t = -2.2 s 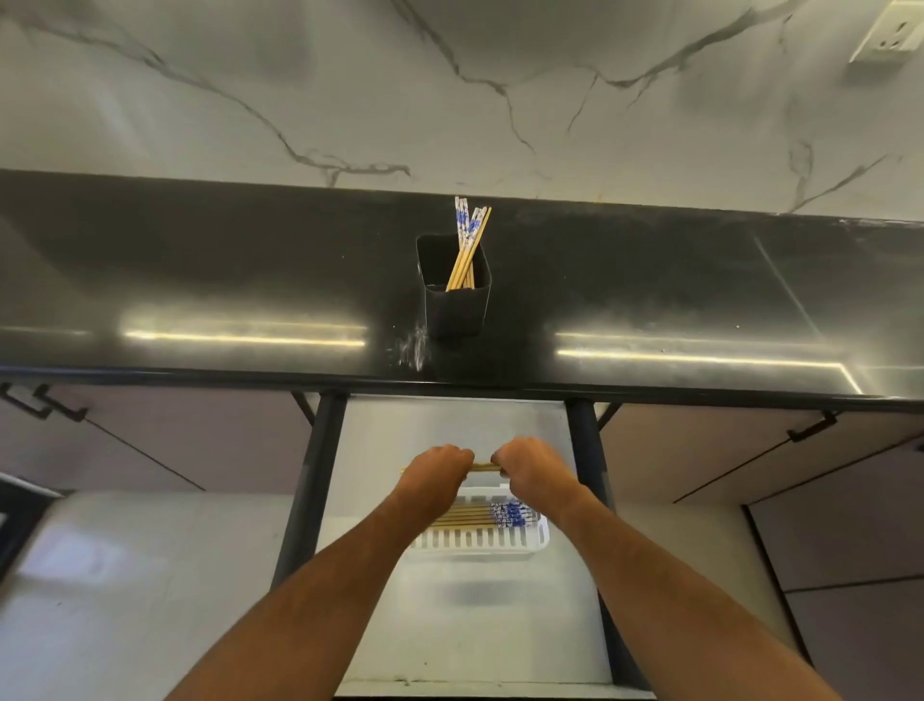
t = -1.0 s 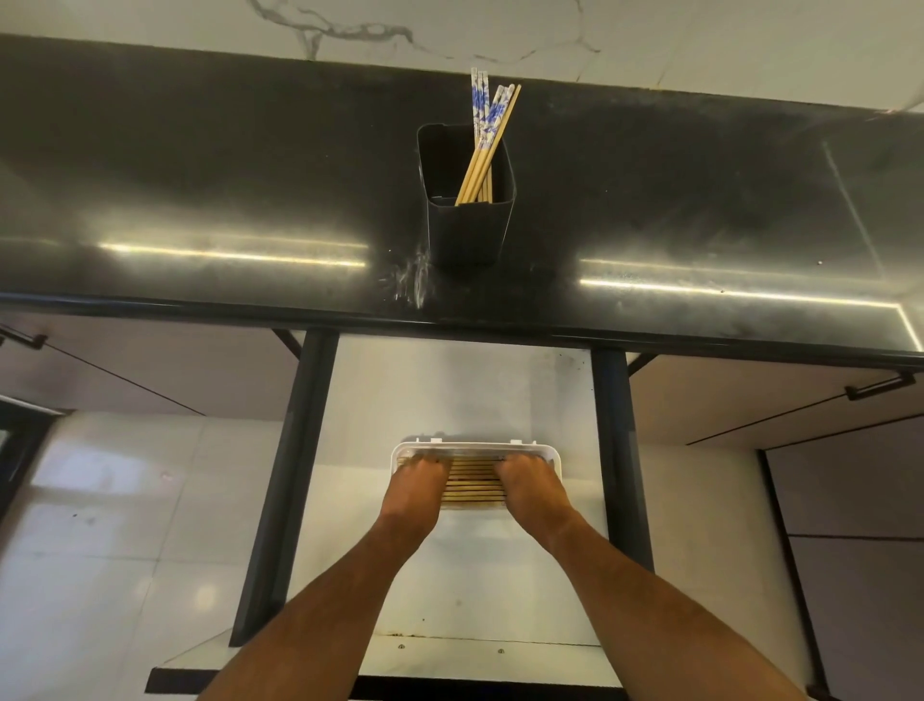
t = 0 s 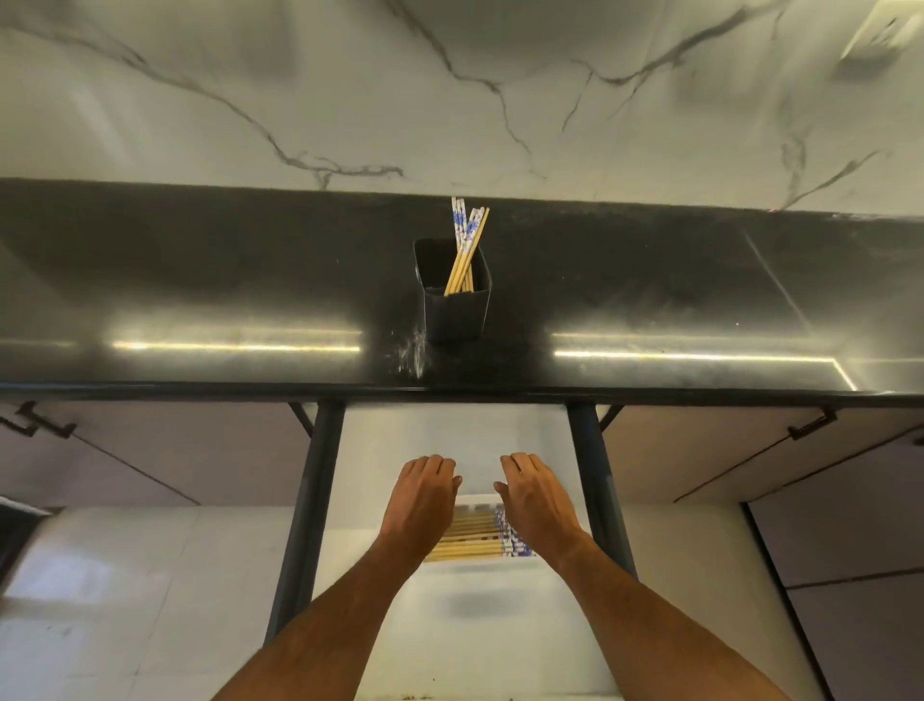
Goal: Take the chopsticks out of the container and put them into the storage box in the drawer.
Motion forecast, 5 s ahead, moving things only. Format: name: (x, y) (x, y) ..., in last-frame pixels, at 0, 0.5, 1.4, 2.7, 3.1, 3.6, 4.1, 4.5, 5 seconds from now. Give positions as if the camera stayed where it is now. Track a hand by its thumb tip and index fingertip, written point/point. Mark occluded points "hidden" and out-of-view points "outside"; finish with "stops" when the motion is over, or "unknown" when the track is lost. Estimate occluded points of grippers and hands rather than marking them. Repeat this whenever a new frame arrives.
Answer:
bunch of wooden chopsticks with blue-white ends: (461, 267) (461, 267) (468, 246) (469, 202) (473, 205) (453, 272) (430, 296) (460, 279) (448, 271)
left hand: (458, 484)/(453, 472) (466, 310)/(461, 308) (468, 236)/(466, 238) (478, 177)/(487, 180) (476, 190)/(487, 196) (445, 231)/(448, 238) (390, 251)/(404, 248) (425, 252)/(435, 244) (402, 234)/(415, 227)
right hand: (491, 486)/(500, 461) (486, 333)/(493, 315) (477, 227)/(485, 219) (482, 149)/(495, 129) (486, 153)/(498, 142) (530, 190)/(538, 178) (587, 257)/(583, 264) (524, 283)/(532, 294) (495, 311)/(497, 319)

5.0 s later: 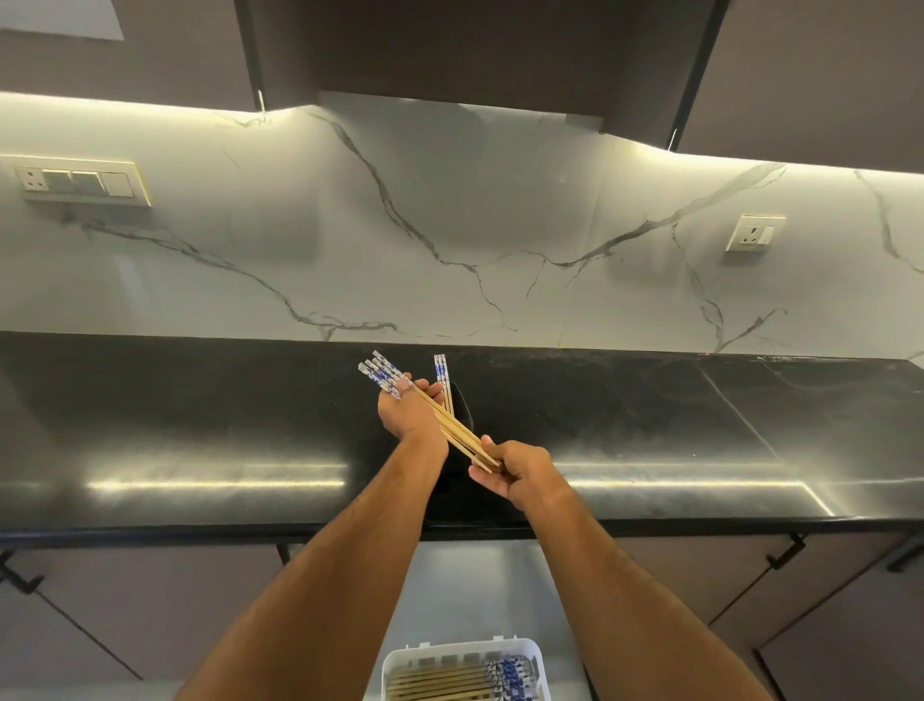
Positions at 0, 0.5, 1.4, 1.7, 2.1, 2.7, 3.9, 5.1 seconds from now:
bunch of wooden chopsticks with blue-white ends: (437, 415) (457, 413) (431, 469) (438, 469) (440, 497) (463, 618) (466, 681) hidden
left hand: (400, 387)/(410, 380) (445, 384)/(448, 377) (451, 452)/(457, 452) (437, 482)/(436, 477) (427, 513)/(433, 500) (436, 638)/(442, 620) (429, 692)/(436, 676) (446, 658)/(442, 636)
right hand: (478, 449)/(480, 456) (512, 434)/(467, 458) (459, 422)/(458, 413) (459, 453)/(459, 444) (469, 502)/(466, 501) (492, 624)/(490, 618) (493, 680)/(492, 670) (483, 660)/(493, 634)

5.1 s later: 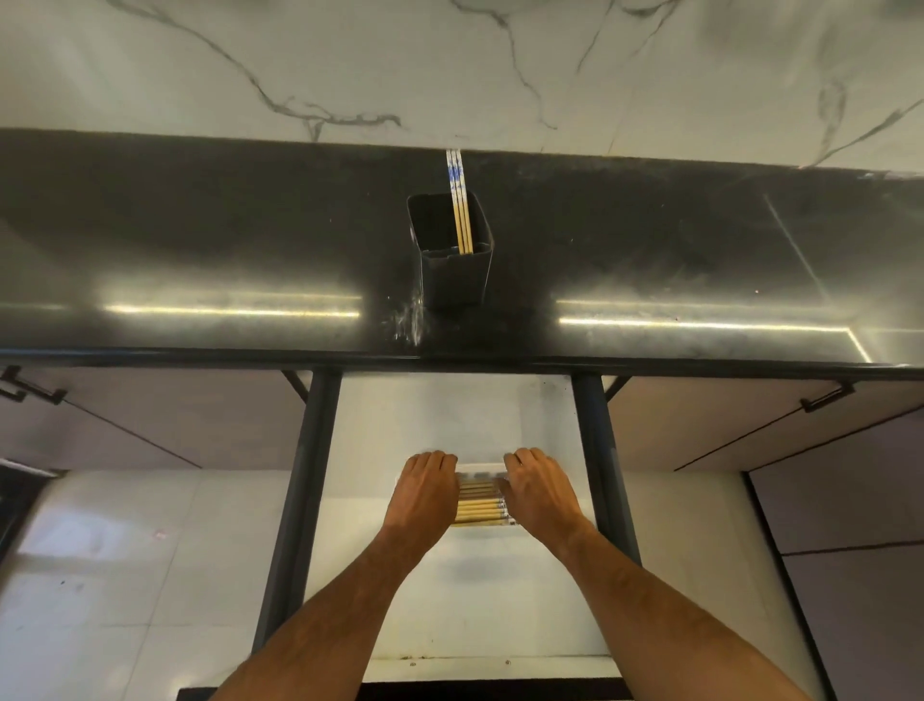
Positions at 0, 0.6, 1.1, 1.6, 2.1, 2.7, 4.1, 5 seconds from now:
bunch of wooden chopsticks with blue-white ends: (462, 221) (462, 221) (462, 221) (462, 225) (461, 196) (477, 141) (476, 406) (476, 474)
left hand: (456, 477)/(453, 457) (449, 284)/(441, 270) (451, 174)/(445, 162) (441, 177)/(445, 175) (447, 152)/(453, 140) (483, 139)/(487, 156) (457, 414)/(463, 408) (444, 480)/(454, 463)
right hand: (492, 480)/(504, 459) (481, 299)/(497, 287) (472, 167)/(489, 153) (454, 175)/(459, 166) (453, 147)/(454, 137) (512, 93)/(533, 58) (506, 403)/(503, 403) (500, 478)/(496, 465)

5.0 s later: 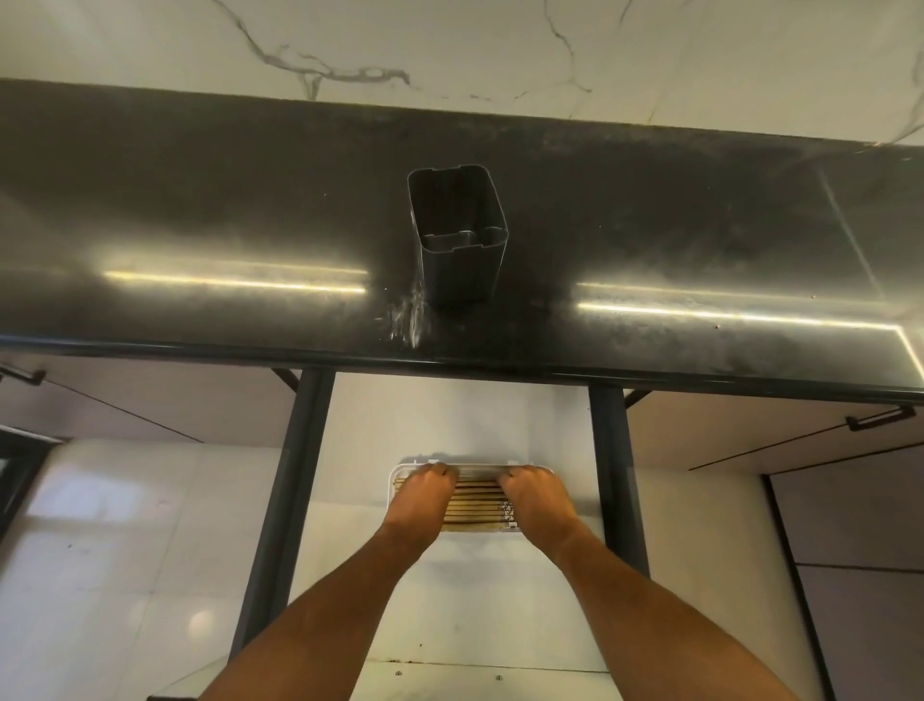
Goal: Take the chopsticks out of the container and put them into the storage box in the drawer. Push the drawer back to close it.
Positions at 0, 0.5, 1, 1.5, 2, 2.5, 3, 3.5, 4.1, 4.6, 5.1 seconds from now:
kitchen drawer with white interior: (455, 535) (455, 535) (455, 535) (455, 535) (455, 535) (455, 535) (455, 535) (455, 535) (455, 535) (455, 535) (458, 500)
left hand: (441, 493)/(453, 474) (390, 456)/(389, 456) (388, 466)/(399, 478) (390, 468)/(396, 487) (391, 470)/(398, 489) (397, 473)/(400, 486) (429, 523)/(411, 477) (433, 675)/(409, 617) outside outside/(433, 693) (433, 689)/(435, 622)
right hand: (502, 494)/(499, 478) (566, 447)/(556, 460) (569, 457)/(550, 480) (566, 461)/(554, 485) (565, 467)/(552, 491) (552, 474)/(550, 484) (480, 526)/(511, 475) (483, 668)/(519, 604) outside outside (478, 682)/(467, 629)

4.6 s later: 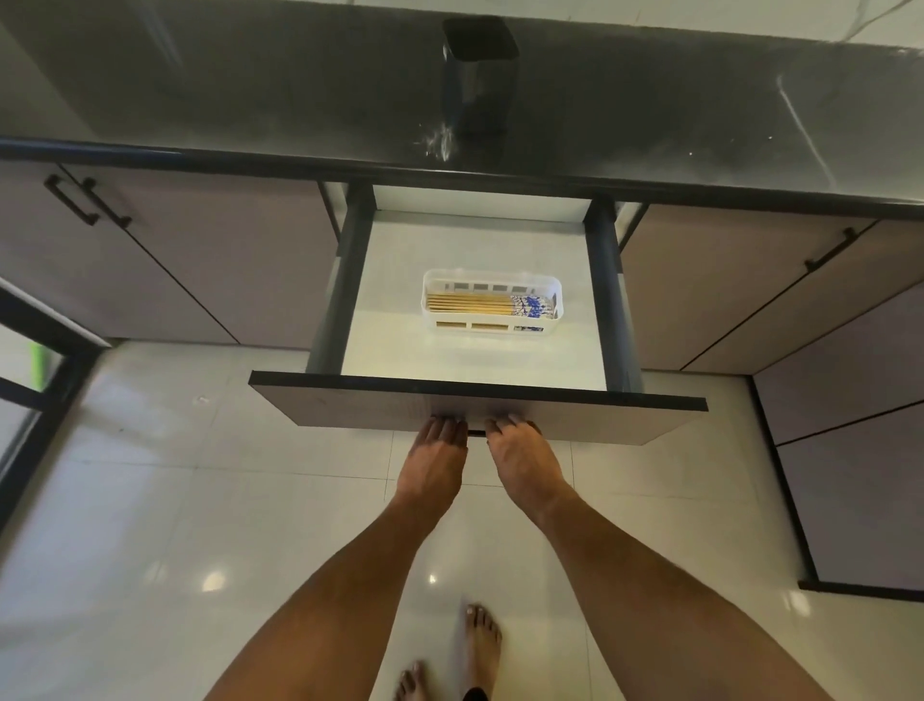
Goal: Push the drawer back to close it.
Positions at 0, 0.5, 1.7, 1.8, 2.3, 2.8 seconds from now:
kitchen drawer with white interior: (479, 318) (480, 288) (480, 234) (477, 233) (476, 231) (479, 218)
left hand: (462, 454)/(463, 414) (460, 433)/(462, 386) (466, 278)/(468, 239) (467, 269)/(469, 236) (467, 260)/(471, 240) (466, 250)/(465, 210)
right hand: (492, 455)/(486, 419) (497, 423)/(487, 388) (501, 269)/(492, 237) (498, 258)/(492, 233) (498, 258)/(495, 238) (493, 257)/(494, 215)

